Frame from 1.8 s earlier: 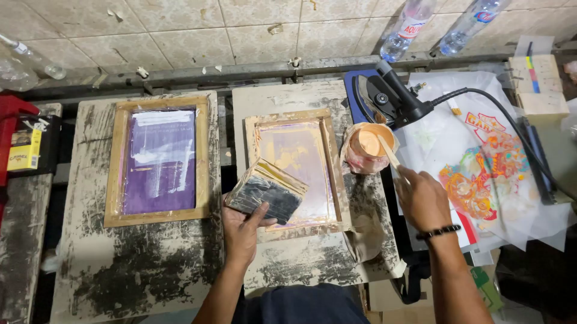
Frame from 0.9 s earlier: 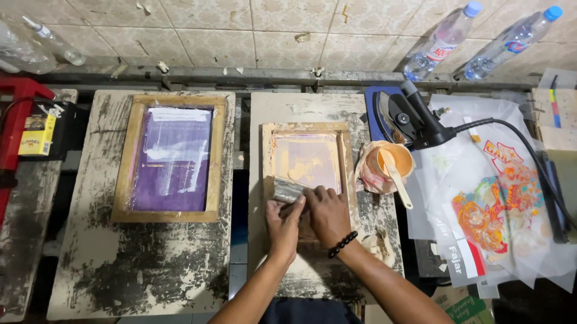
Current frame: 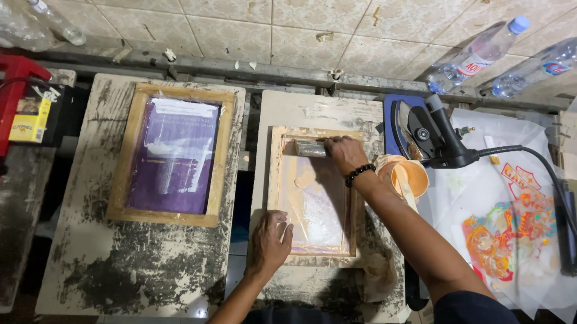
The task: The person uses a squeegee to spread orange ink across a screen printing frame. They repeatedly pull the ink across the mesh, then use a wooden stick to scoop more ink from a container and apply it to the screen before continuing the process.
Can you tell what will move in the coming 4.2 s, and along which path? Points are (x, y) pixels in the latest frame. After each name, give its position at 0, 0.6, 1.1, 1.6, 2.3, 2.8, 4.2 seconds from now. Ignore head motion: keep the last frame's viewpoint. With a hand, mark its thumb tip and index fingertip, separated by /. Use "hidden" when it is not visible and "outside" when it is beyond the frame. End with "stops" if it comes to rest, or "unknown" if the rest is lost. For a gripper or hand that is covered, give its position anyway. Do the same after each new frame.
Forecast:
dark squeegee with ink-stained blade: (316, 148) (319, 172) (315, 199) (315, 207) (342, 205) (336, 211) (314, 180)
left hand: (289, 225)/(284, 221) (290, 227)/(284, 221) (287, 225)/(284, 222) (280, 226)/(283, 221) (281, 228)/(282, 223) (288, 240)/(283, 235) (290, 231)/(284, 226)
right hand: (335, 146)/(327, 144) (341, 175)/(338, 176) (337, 203)/(335, 205) (320, 226)/(323, 223) (349, 214)/(356, 204) (331, 215)/(344, 210) (325, 194)/(318, 184)

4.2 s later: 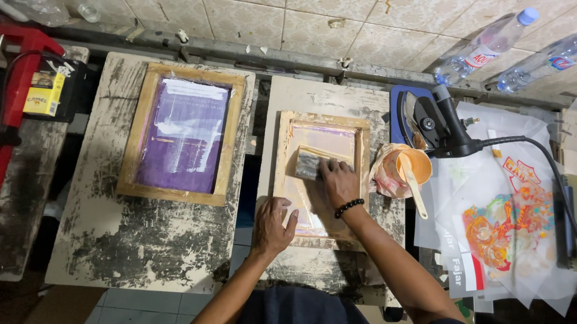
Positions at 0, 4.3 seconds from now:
dark squeegee with ink-stained blade: (319, 165) (316, 134)
right hand: (330, 178)/(323, 168) (332, 148)/(328, 137)

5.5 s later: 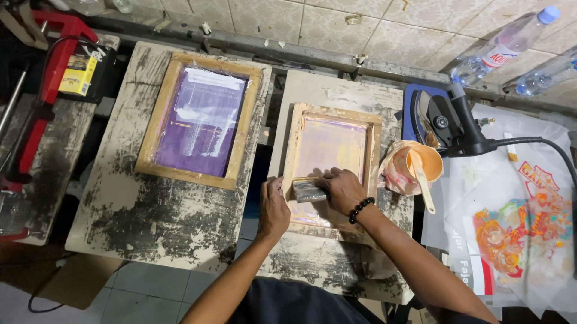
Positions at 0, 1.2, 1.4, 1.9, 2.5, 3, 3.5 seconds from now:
dark squeegee with ink-stained blade: (313, 189) (332, 138) (325, 147) (326, 149) (327, 133) (319, 157) (328, 149)
right hand: (320, 187)/(322, 190) (346, 148)/(341, 143) (337, 151)/(334, 150) (338, 155)/(333, 150) (344, 136)/(333, 124) (330, 157)/(322, 151) (337, 155)/(332, 154)

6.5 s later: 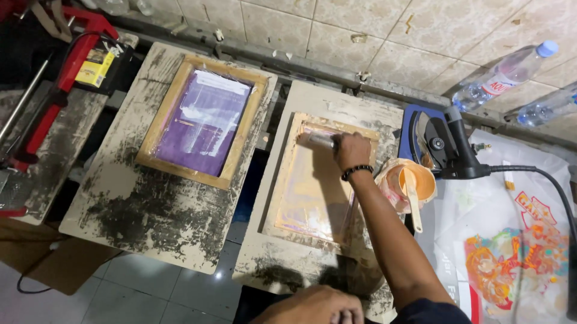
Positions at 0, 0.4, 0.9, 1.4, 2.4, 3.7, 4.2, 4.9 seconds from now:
dark squeegee with ink-stained blade: (323, 141) (314, 192) (315, 172) (322, 140) (321, 175) (316, 169) (322, 142) (319, 167)
left hand: outside (284, 212)/(283, 213) (274, 199)/(277, 187) stops
right hand: (338, 143)/(334, 142) (323, 192)/(320, 188) (323, 180)/(318, 174) (336, 146)/(332, 144) (324, 183)/(322, 177) (317, 178)/(320, 163) (334, 143)/(333, 139) (332, 172)/(328, 169)

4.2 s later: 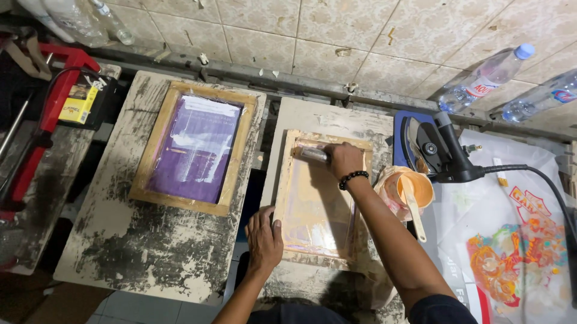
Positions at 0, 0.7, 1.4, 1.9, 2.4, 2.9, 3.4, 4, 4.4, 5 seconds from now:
dark squeegee with ink-stained blade: (316, 155) (316, 180) (317, 149) (315, 181) (325, 186) (311, 160) (309, 184) (305, 232) (322, 203) (358, 200)
left hand: (277, 221)/(275, 209) (275, 220)/(276, 208) (277, 220)/(275, 209) (275, 219)/(275, 206) (276, 219)/(276, 207) (276, 217)/(276, 206) (274, 218)/(276, 206) (270, 220)/(275, 208) (271, 222)/(276, 209) (355, 261)/(351, 245)
right hand: (328, 155)/(326, 151) (329, 185)/(325, 182) (329, 148)/(323, 144) (325, 186)/(324, 186) (336, 197)/(336, 192) (323, 163)/(322, 163) (322, 188)/(321, 188) (314, 226)/(317, 231) (334, 206)/(328, 200) (361, 199)/(367, 192)

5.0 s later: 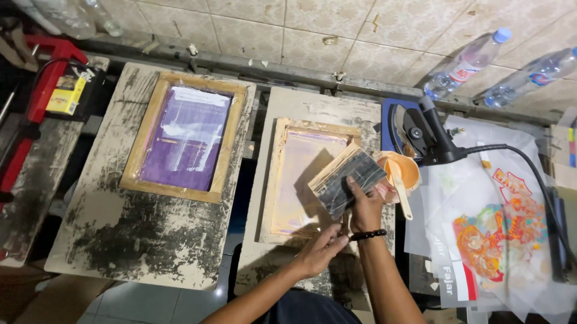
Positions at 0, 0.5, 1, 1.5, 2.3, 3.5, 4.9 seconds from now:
dark squeegee with ink-stained blade: (347, 180) (328, 195) (316, 148) (340, 180) (307, 199) (323, 189) (336, 168)
left hand: (345, 237)/(342, 225) (314, 200)/(313, 202) (289, 156)/(289, 157) (331, 193)/(333, 193) (257, 203)/(257, 198) (256, 206)/(259, 201) (334, 197)/(332, 206)
right hand: (349, 178)/(355, 172) (318, 213)/(322, 215) (338, 242)/(342, 213) (330, 186)/(346, 183) (313, 195)/(317, 195) (322, 190)/(329, 178) (335, 176)/(344, 181)

